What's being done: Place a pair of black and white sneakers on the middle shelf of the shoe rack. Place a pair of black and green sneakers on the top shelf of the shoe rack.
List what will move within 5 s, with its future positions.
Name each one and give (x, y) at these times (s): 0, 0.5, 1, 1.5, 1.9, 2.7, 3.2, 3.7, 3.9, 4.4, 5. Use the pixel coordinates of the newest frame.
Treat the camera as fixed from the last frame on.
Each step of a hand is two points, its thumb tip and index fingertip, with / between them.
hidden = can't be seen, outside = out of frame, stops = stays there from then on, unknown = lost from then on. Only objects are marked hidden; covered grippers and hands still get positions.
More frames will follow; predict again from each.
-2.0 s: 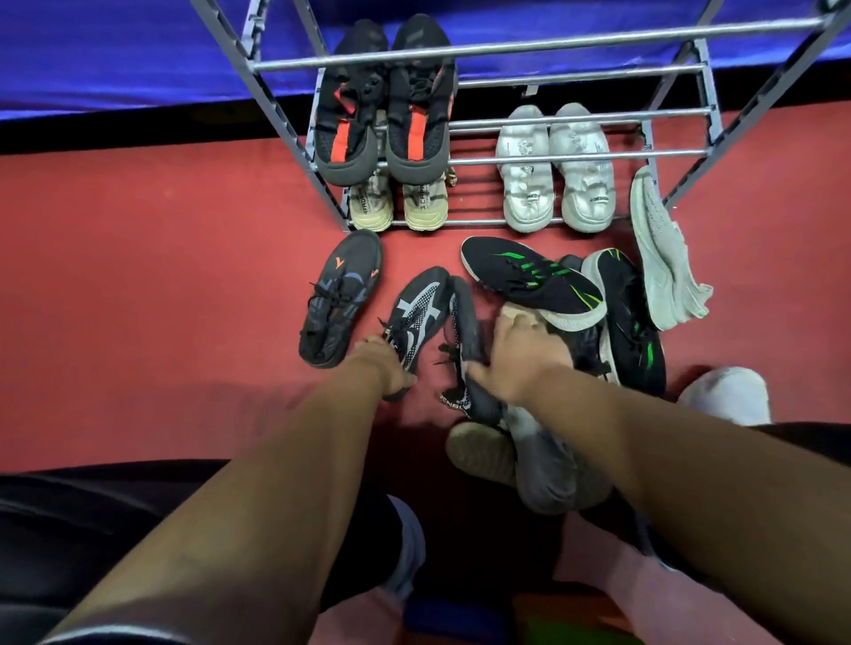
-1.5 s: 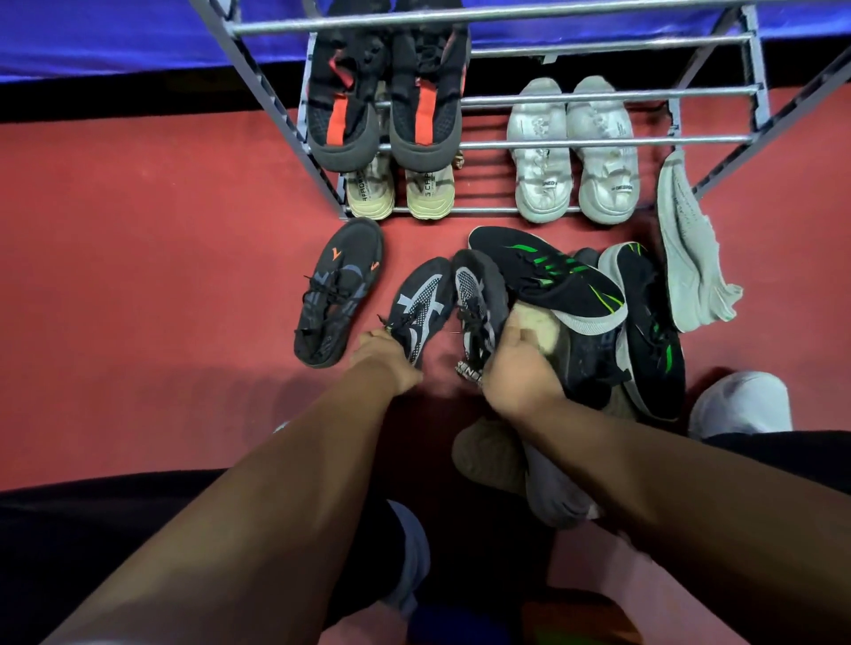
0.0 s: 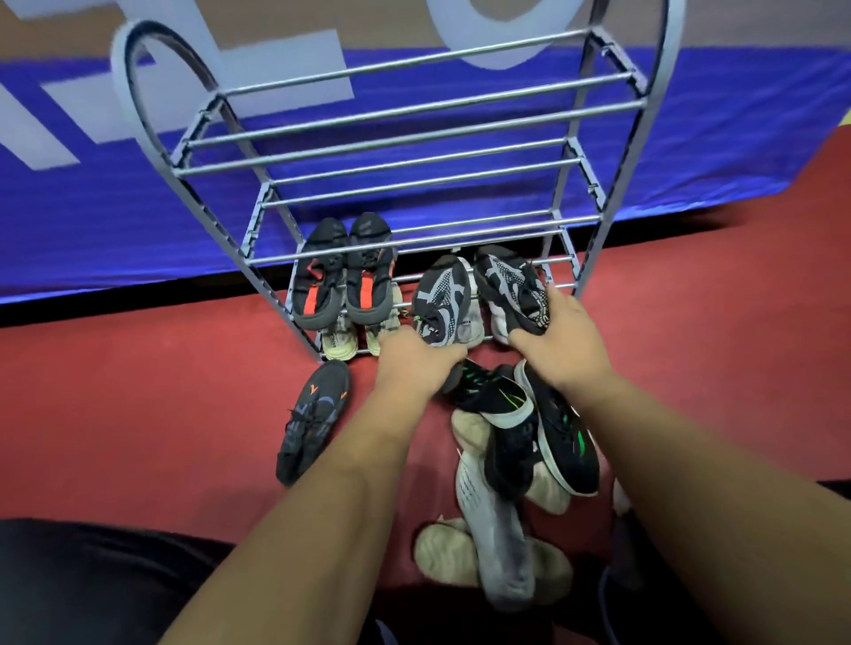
black and white patterned sneaker: (443, 303) (473, 250) (476, 240) (481, 243) stops
black and white patterned sneaker: (513, 291) (536, 239) (530, 228) (528, 234) (531, 241) stops
black and green sneaker: (489, 392) (489, 392) (489, 392) (489, 392) (469, 385) (443, 401) (443, 400) (437, 425) (437, 425) (428, 391) (428, 389)
black and green sneaker: (561, 428) (561, 428) (561, 428) (561, 428) (542, 438) (554, 425) (521, 391) (410, 367) (404, 385) (387, 419) (391, 419)
left hand: (461, 350)/(438, 348) (497, 275)/(466, 289) (504, 261)/(471, 276) (503, 266)/(483, 271) (442, 372)/(439, 375) (449, 417)/(443, 430) (448, 416)/(440, 421) (410, 401)/(373, 349) (395, 432)/(370, 408) (402, 470)/(344, 455) (411, 475)/(365, 456)
right hand: (512, 338)/(529, 305) (527, 274)/(554, 256) (521, 262)/(557, 228) (529, 273)/(551, 249) (496, 369)/(517, 358) (530, 410)/(532, 387) (512, 371)/(517, 371) (432, 381)/(421, 374) (406, 396)/(392, 388) (425, 440)/(452, 390) (418, 448)/(455, 387)

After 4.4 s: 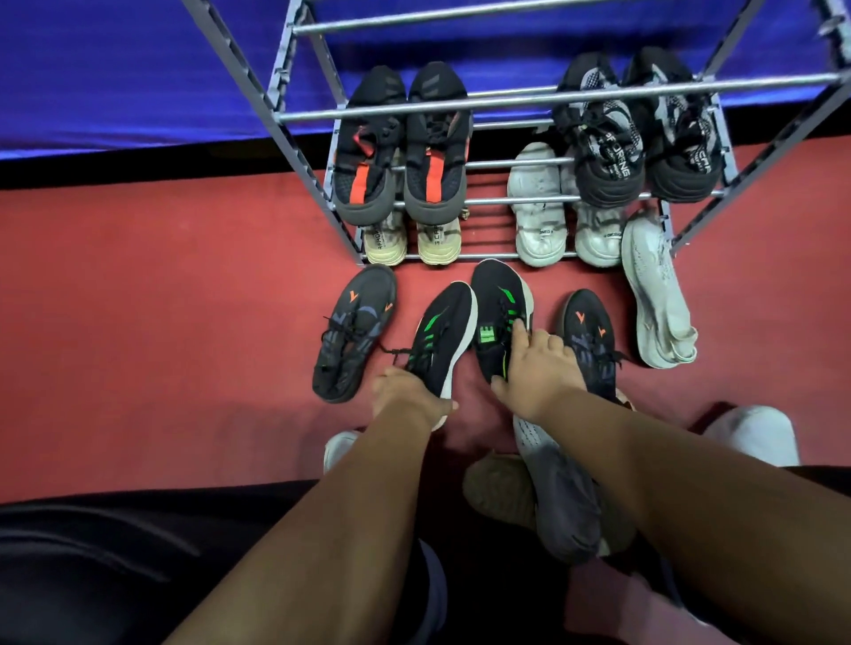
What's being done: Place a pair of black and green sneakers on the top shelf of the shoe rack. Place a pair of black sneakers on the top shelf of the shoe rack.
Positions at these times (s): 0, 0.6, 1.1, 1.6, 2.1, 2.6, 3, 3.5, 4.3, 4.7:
black and green sneaker: (501, 319) (501, 317) (518, 309) (534, 130) outside outside (436, 8) (416, 31) (418, 43) (418, 43)
black and green sneaker: (440, 343) (443, 343) (428, 365) (264, 182) (308, 29) outside outside (318, 5) (318, 45) (318, 45)
left hand: (458, 404)/(389, 378) (465, 409)/(411, 380) (446, 395)/(399, 376) (286, 223)/(232, 195) (303, 94)/(269, 109) (320, 31)/(309, 65) (352, 51)/(303, 76) (324, 93)/(292, 74) (335, 246)/(316, 246) (428, 384)/(420, 393)
right hand: (488, 374)/(526, 318) (478, 382)/(528, 315) (515, 358)/(539, 339) (557, 178)/(682, 156) (500, 27)/(555, 40) (423, 26)/(492, 5) (401, 91)/(483, 30) (396, 123)/(458, 13) (485, 166)/(505, 182) (551, 365)/(561, 366)

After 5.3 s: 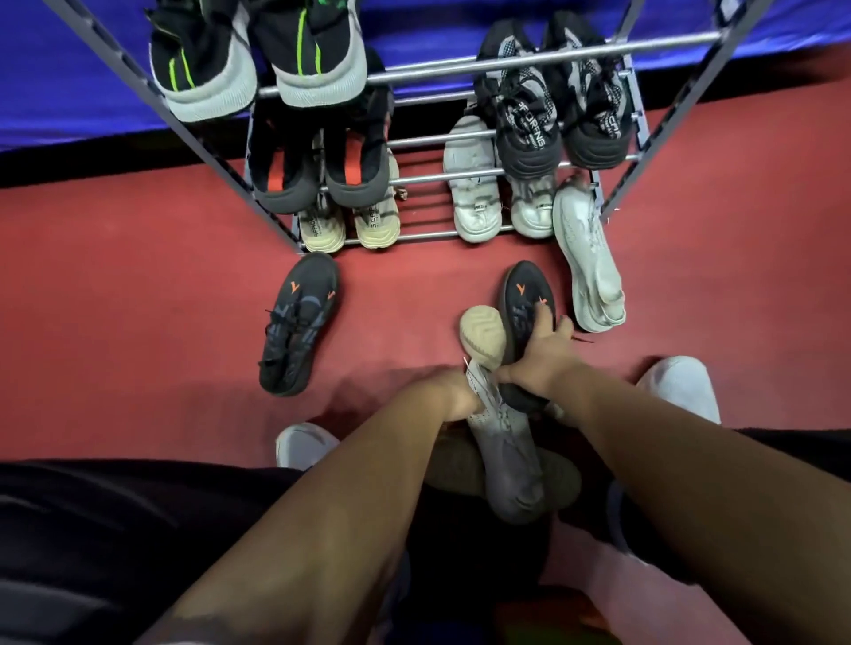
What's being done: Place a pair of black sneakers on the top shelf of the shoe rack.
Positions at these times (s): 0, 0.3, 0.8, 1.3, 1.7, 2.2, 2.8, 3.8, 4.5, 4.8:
black sneaker with orange marks: (298, 323) (298, 323) (302, 312) (307, 327) (325, 338) (342, 267) outside outside outside outside
black sneaker with orange marks: (527, 332) (520, 314) (488, 311) (490, 303) (482, 300) (506, 233) (678, 22) outside outside outside
left hand: (479, 408)/(470, 399) (360, 334)/(343, 317) (330, 374)/(258, 348) (360, 378)/(308, 379) (337, 361)/(325, 367) (343, 277)/(324, 283) outside/(317, 23) outside (585, 55)/outside (532, 68)/(500, 2)
right hand: (492, 376)/(540, 308) (488, 332)/(542, 318) (461, 328)/(505, 311) (458, 368)/(510, 356) (456, 333)/(497, 334) (538, 280)/(601, 274) outside outside (620, 23)/outside outside

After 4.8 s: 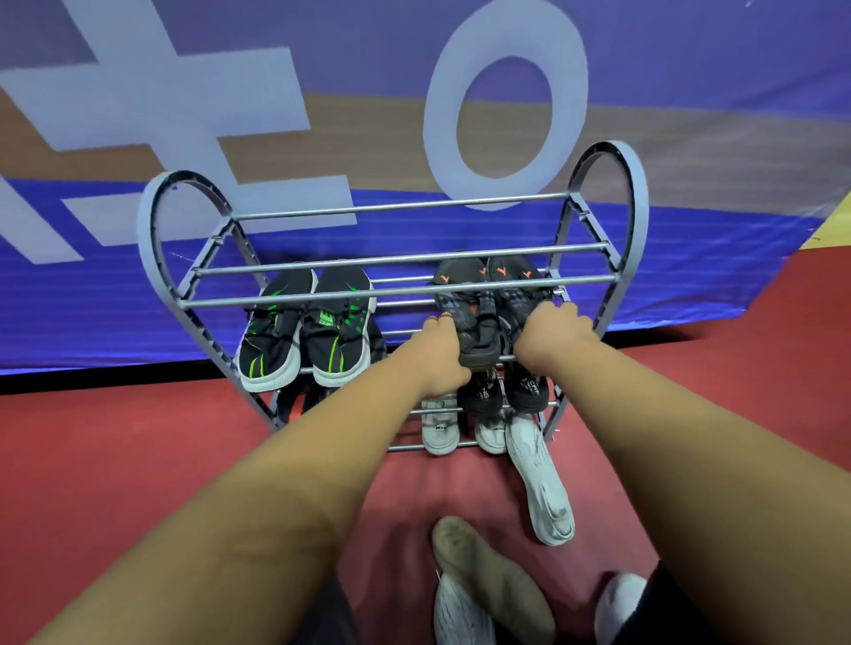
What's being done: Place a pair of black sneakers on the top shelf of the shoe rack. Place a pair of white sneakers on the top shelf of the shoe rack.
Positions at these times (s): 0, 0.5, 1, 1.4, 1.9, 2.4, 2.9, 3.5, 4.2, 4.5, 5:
black sneaker with orange marks: (467, 309) (474, 336) stops
white knit sneaker: (539, 480) (539, 480) (539, 480) (539, 480) (539, 480) (527, 450) (531, 460) (525, 498) (519, 522) (518, 520) (475, 516)
white knit sneaker: (461, 613) (461, 613) outside (453, 621) (413, 551) (414, 561) (415, 545) (415, 538) (414, 528) (414, 526) (377, 524)
beige sneaker with lime stripe: (492, 580) (492, 580) (466, 558) (481, 531) (467, 547) (430, 522) (457, 536) stops
left hand: (467, 374)/(448, 334) (417, 492)/(406, 496) (465, 636)/outside (450, 581)/(439, 589) (396, 545)/(390, 539) (388, 537)/(383, 528) (450, 602)/(437, 608) (425, 606)/(393, 562) (441, 587)/(383, 544) (430, 581)/(384, 543) (374, 556)/(361, 542)
right hand: (529, 342)/(548, 322) (486, 470)/(492, 463) (479, 599)/(500, 554) (496, 565)/(506, 550) (476, 549)/(468, 544) (507, 504)/(515, 491) (507, 524)/(524, 507) (514, 533)/(529, 544) (523, 581)/(558, 539) (527, 566)/(555, 535) (493, 538)/(502, 536)

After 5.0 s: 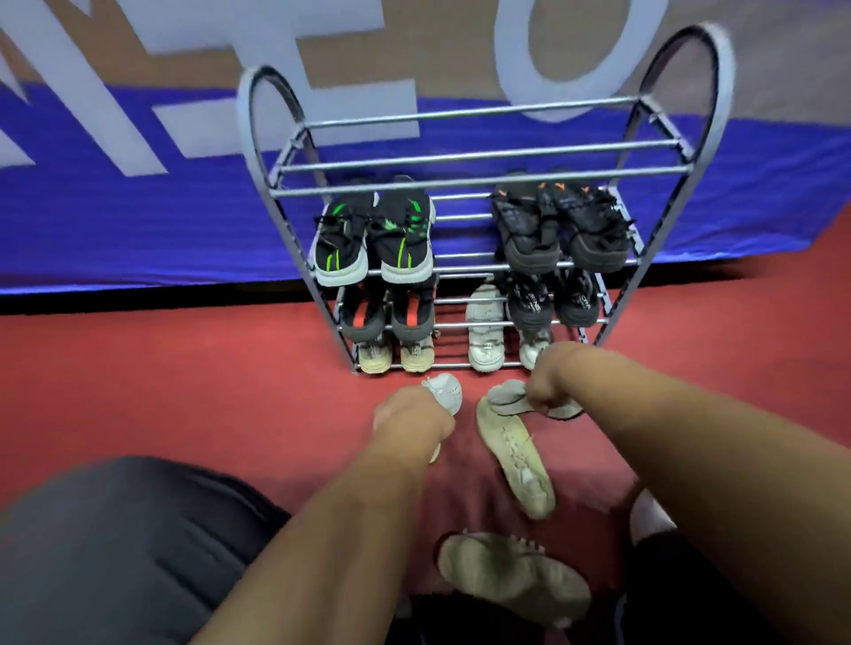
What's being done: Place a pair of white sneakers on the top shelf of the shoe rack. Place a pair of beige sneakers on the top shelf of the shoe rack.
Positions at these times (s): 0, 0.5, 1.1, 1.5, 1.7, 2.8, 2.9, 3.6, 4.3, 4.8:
white knit sneaker: (529, 399) (440, 256) (426, 128) (425, 104) (419, 116) (395, 126) (392, 126) (387, 136) stops
white knit sneaker: (440, 402) (333, 275) (315, 128) (335, 123) (336, 122) (322, 132) (322, 132) (314, 147) stops
left hand: (438, 426)/(425, 419) (347, 296)/(309, 295) (344, 154)/(294, 154) (361, 151)/(317, 151) (356, 150)/(315, 141) (354, 159)/(309, 154) (355, 158)/(313, 153) (294, 184)/(271, 170) (473, 437)/(460, 450) (468, 561)/(456, 538)
right hand: (549, 412)/(557, 409) (498, 275)/(522, 277) (435, 154)/(467, 143) (427, 130)/(453, 122) (427, 140)/(446, 129) (364, 166)/(407, 141) (360, 167)/(405, 137) (397, 190)/(421, 156) (512, 414)/(520, 415) (514, 491)/(543, 467)

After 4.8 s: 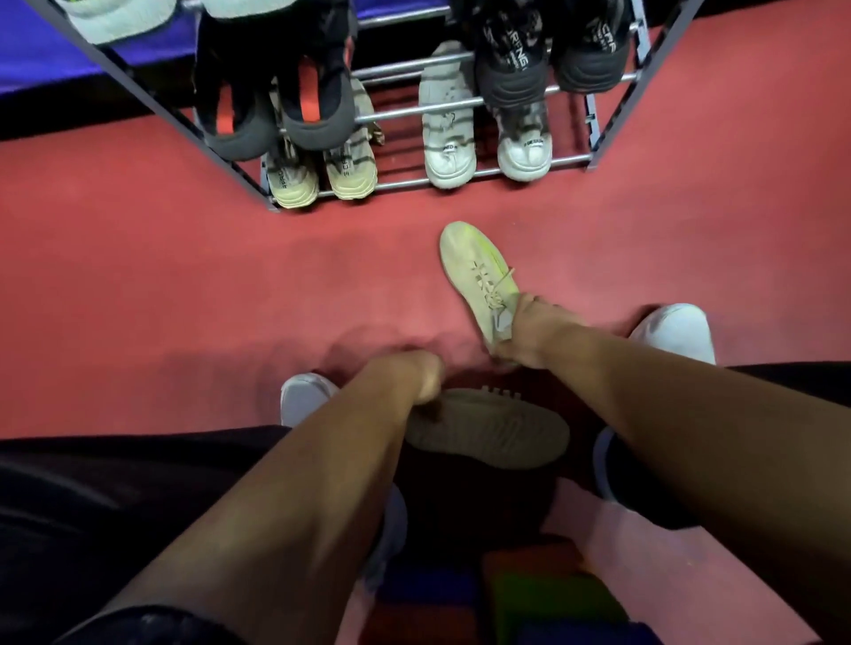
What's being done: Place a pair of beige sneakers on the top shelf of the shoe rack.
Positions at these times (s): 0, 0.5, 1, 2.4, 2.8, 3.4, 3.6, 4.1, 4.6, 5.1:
beige sneaker with lime stripe: (484, 289) (484, 276) (481, 278) (503, 150) hidden hidden hidden outside outside outside
beige sneaker with lime stripe: (485, 426) (395, 313) (369, 287) (218, 126) hidden hidden hidden hidden hidden hidden
left hand: (435, 420)/(423, 394) (372, 320)/(357, 315) (411, 351)/(371, 326) (284, 144)/(268, 162) unknown
right hand: (487, 342)/(526, 308) (505, 307)/(536, 294) (484, 322)/(526, 303) (560, 156)/(588, 148) unknown

